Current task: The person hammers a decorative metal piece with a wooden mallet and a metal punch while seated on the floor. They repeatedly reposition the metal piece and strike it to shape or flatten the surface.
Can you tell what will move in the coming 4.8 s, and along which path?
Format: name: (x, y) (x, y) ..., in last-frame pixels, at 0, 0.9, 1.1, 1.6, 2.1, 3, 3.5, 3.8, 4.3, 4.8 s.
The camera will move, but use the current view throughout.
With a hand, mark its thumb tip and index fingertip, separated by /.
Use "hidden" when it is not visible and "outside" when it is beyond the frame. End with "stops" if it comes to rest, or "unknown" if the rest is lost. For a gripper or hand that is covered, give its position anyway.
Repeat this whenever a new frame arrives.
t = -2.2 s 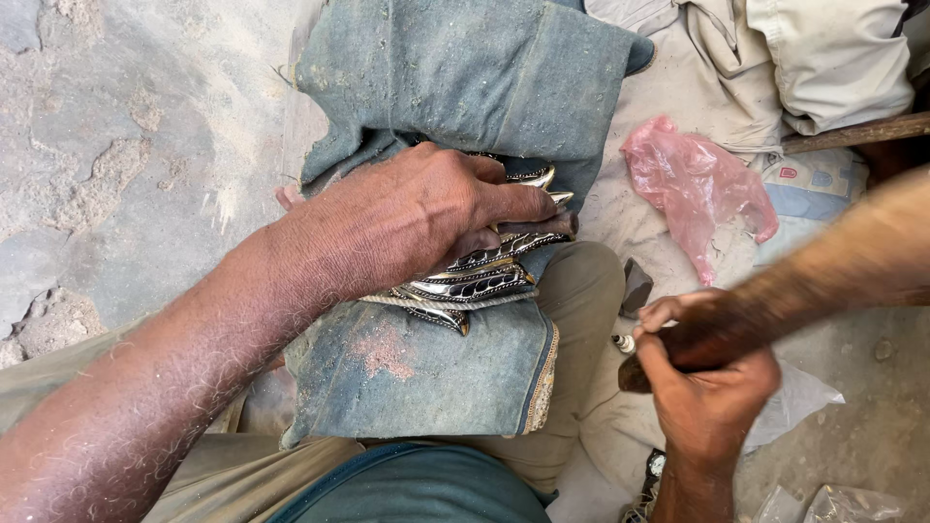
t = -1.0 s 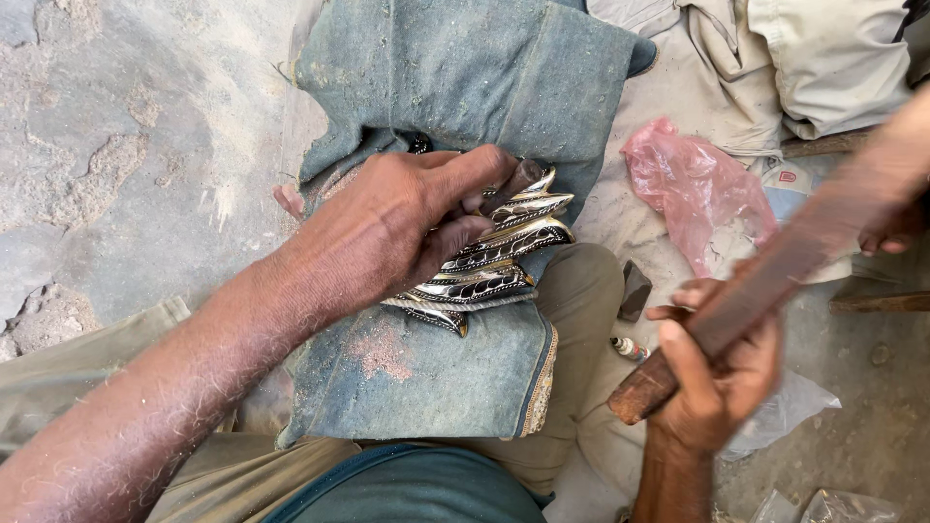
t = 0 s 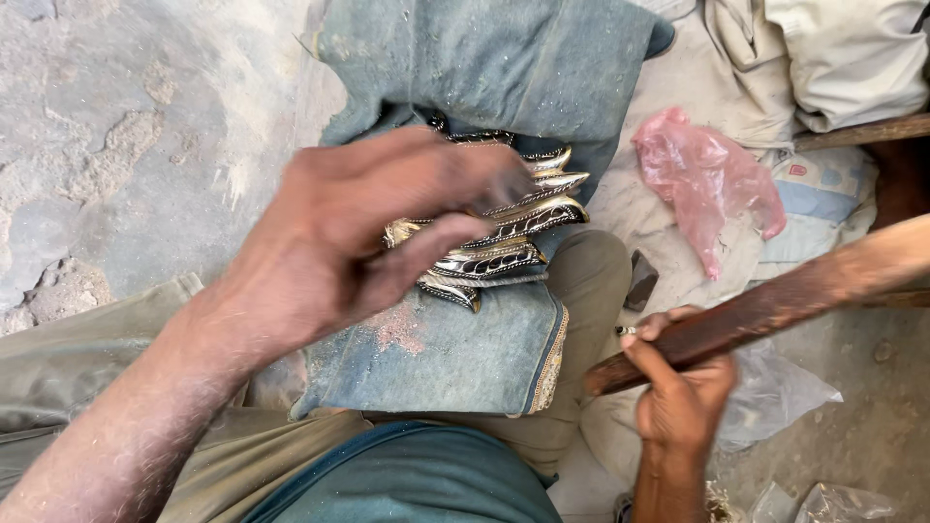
wooden mallet stick: (770, 305) (819, 226) (690, 136) (627, 155) (672, 104) (657, 138) (814, 114) (859, 173) (603, 427) (546, 428)
metal punch: (504, 193) (454, 186) (453, 188) (457, 188) (458, 191) (456, 196) (452, 201) (365, 199) (334, 213) (352, 206)
lotus-shaped decorative metal piece: (487, 230) (487, 230) (487, 230) (487, 230) (487, 230) (487, 230) (487, 230) (487, 230) (487, 230) (465, 200)
left hand: (477, 237)/(499, 177) (458, 232)/(459, 174) (457, 234)/(453, 163) (460, 234)/(459, 165) (464, 238)/(464, 173) (459, 241)/(464, 179) (449, 248)/(455, 186) (397, 252)/(363, 183) (332, 227)/(342, 197) (401, 233)/(366, 164)
right hand: (628, 340)/(664, 315) (672, 309)/(707, 262) (770, 241)/(771, 184) (766, 239)/(734, 177) (742, 212)/(737, 162) (772, 254)/(763, 190) (718, 246)/(763, 166) (705, 269)/(761, 230) (571, 408)/(598, 344) (607, 283)/(628, 239)

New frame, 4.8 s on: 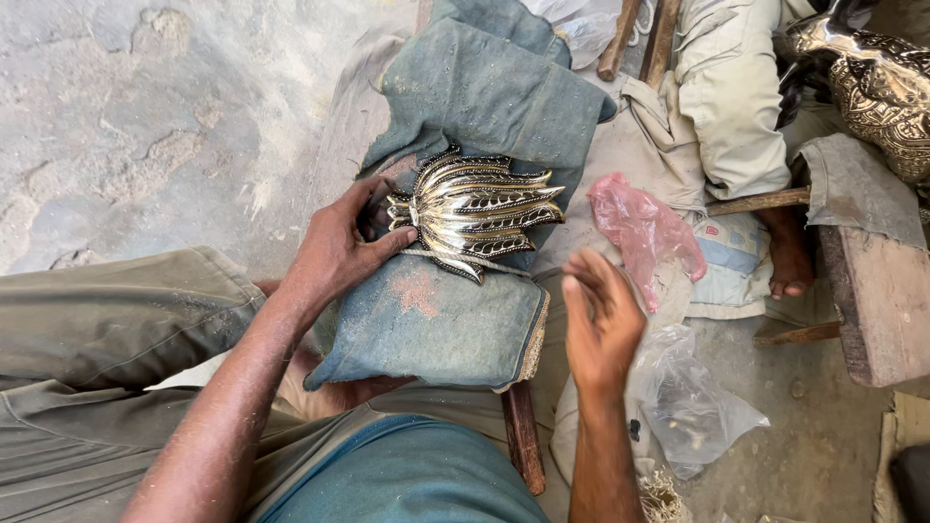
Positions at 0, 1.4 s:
metal punch: (372, 215) (397, 218)
right hand: (570, 282)/(585, 251) (483, 67)/(517, 38)

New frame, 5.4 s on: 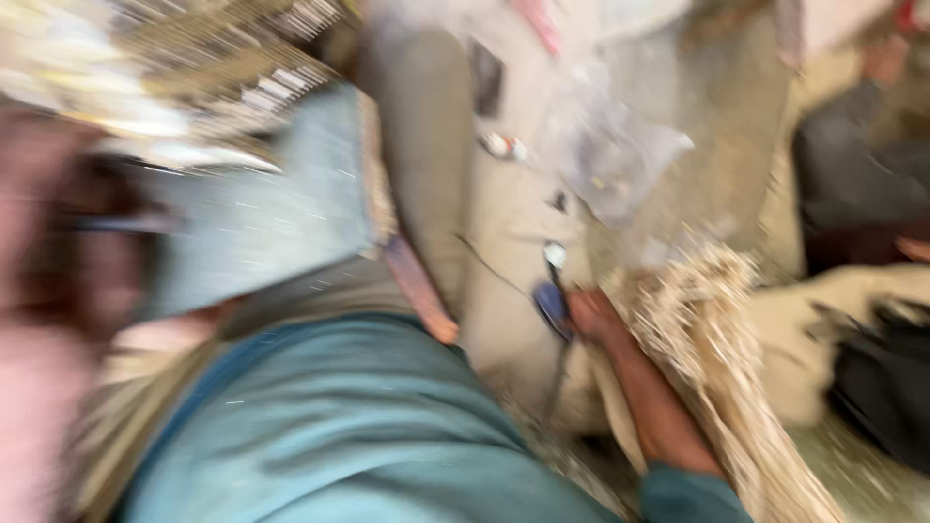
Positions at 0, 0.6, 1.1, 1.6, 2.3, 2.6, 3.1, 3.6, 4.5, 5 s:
wooden mallet stick: (417, 286) (417, 286) (427, 205) (435, 186) (558, 47) (507, 56) (513, 55) (517, 60) (487, 67) (515, 46)
metal punch: (116, 224) (152, 187) outside outside outside outside outside outside outside outside
lotus-shaped decorative metal piece: (174, 73) (145, 3) outside stops
left hand: (119, 197)/(110, 127) (118, 202)/(102, 89) outside outside outside outside outside outside outside (238, 0)/outside
right hand: (562, 322)/(568, 309) (466, 228)/(471, 187) (419, 235)/(424, 149) (413, 222)/(415, 181) (451, 132)/(472, 73) (430, 133)/(446, 96) (458, 130)/(467, 85) (477, 132)/(477, 85) (487, 116)/(486, 67) (501, 112)/(505, 72)

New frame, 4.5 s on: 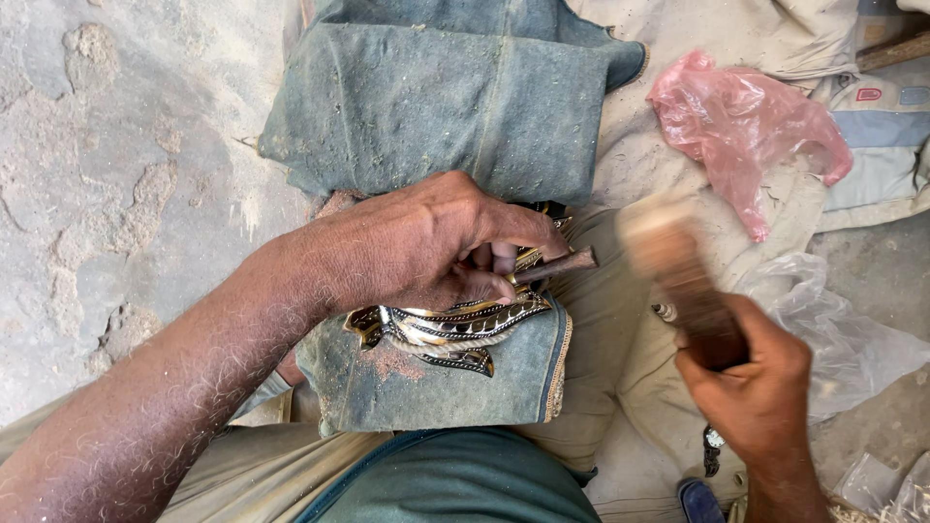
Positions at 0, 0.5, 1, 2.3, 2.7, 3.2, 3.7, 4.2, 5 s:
wooden mallet stick: (683, 288) (717, 283) (666, 333) hidden (586, 424) stops
metal punch: (554, 267) (550, 269) (557, 278) hidden (607, 143) (597, 441) (600, 289) (602, 147) (568, 115)
sharpening stone: hidden hidden hidden (691, 231) (545, 86) (507, 82) (507, 82) (529, 89) (520, 87)
left hand: (508, 303)/(576, 253) (509, 305)/(573, 253) (507, 309)/(545, 269) (678, 492)/(680, 479) (524, 450)/(577, 396) (570, 417)/(596, 392) (519, 433)/(571, 379) (501, 153)/(527, 12) (500, 154)/(526, 30)
right hand: (674, 342)/(683, 303) (690, 346)/(702, 318) (615, 380)/(643, 340) (688, 240)/(715, 247) (549, 156)/(597, 96) (583, 438)/(555, 356) (584, 420)/(595, 379) (593, 161)/(607, 111) (578, 135)/(561, 96)

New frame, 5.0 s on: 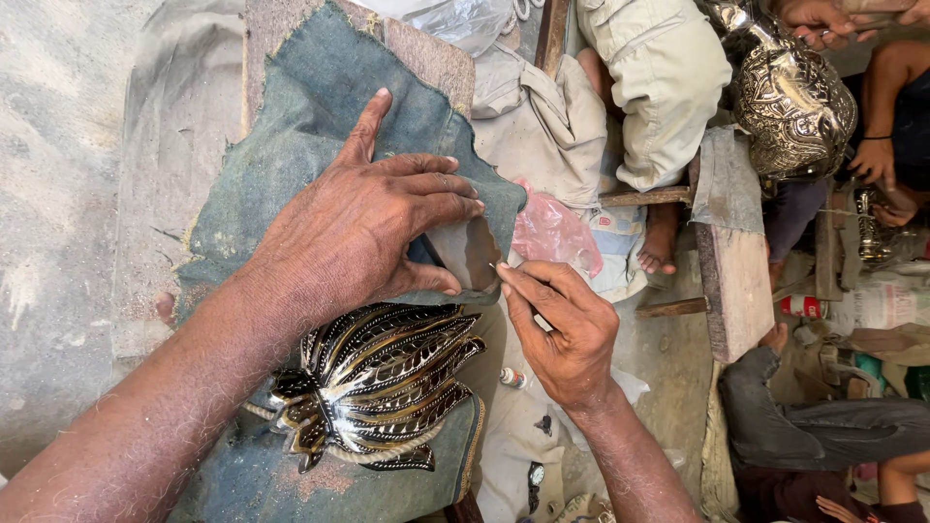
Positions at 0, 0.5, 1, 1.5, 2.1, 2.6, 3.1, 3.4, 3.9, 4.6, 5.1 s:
metal punch: (504, 276) hidden hidden hidden hidden hidden hidden hidden (555, 349) (565, 415) outside
sharpening stone: (468, 250) (466, 250) (465, 255) (463, 251) (469, 254) (475, 247) (472, 256) (480, 258) (500, 267) stops
left hand: (447, 301)/(470, 204) (443, 295)/(473, 205) (444, 296)/(471, 213) (443, 298)/(472, 220) (448, 295)/(469, 213) (451, 291)/(472, 209) (450, 291)/(475, 213) (450, 288)/(478, 217) (520, 392)/(552, 247) (534, 484)/(588, 458) outside
right hand: (508, 289)/(503, 264) (508, 293)/(493, 264) (504, 290)/(490, 265) (501, 297)/(488, 272) (518, 289)/(508, 266) (525, 286)/(517, 267) (510, 280)/(497, 262) (516, 284)/(501, 263) (529, 333)/(527, 301) (564, 424)/(553, 404) (511, 430)/(516, 392)

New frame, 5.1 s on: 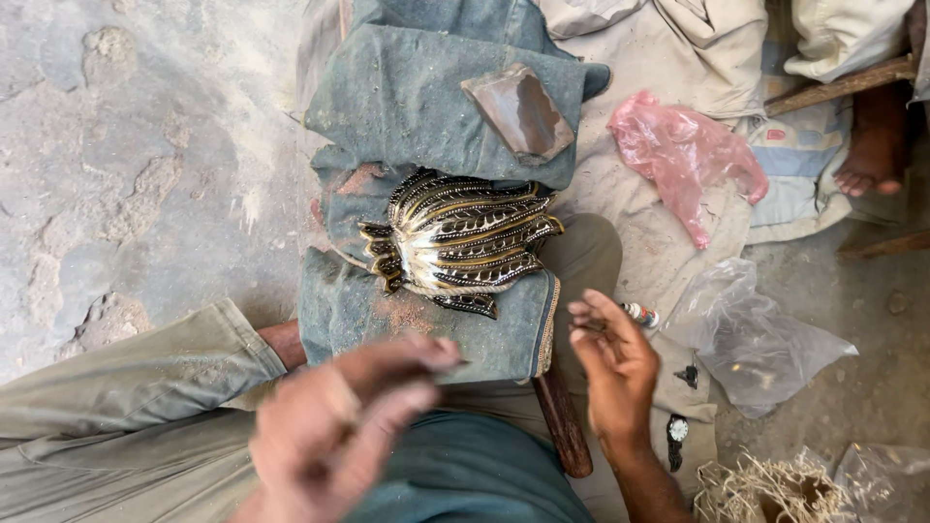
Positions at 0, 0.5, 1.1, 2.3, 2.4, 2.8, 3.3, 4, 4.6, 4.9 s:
wooden mallet stick: (559, 421) (559, 421) (559, 421) (559, 421) (559, 421) (559, 421) (573, 369) (633, 236) (752, 225) (712, 226)
metal punch: (429, 372) (396, 322) (477, 317) (379, 279) (346, 309) (385, 259) (429, 251) (444, 247) (443, 254) (442, 261)
sharpening stone: (519, 113) (519, 113) (519, 113) (500, 134) (547, 161) (617, 268) (542, 272) stops
thin rope: (352, 260) (352, 260) (352, 260) (453, 280) (434, 276) (434, 276) (434, 276) (434, 276) (434, 276) hidden
left hand: (418, 392)/(419, 348) (386, 358)/(389, 322) (423, 347)/(438, 304) (317, 301)/(337, 261) (330, 317)/(335, 283) (398, 310)/(389, 279) (409, 297)/(436, 230) (418, 297)/(449, 234) (415, 298)/(450, 238) (415, 303)/(449, 246)
right hand: (572, 346)/(579, 306) (520, 318)/(519, 299) (519, 286)/(520, 285) (480, 163)/(541, 110) (537, 176)/(584, 144) (631, 255)/(659, 246) (551, 381)/(579, 321) (646, 316)/(649, 255) (649, 315)/(685, 242) (643, 323)/(659, 256)

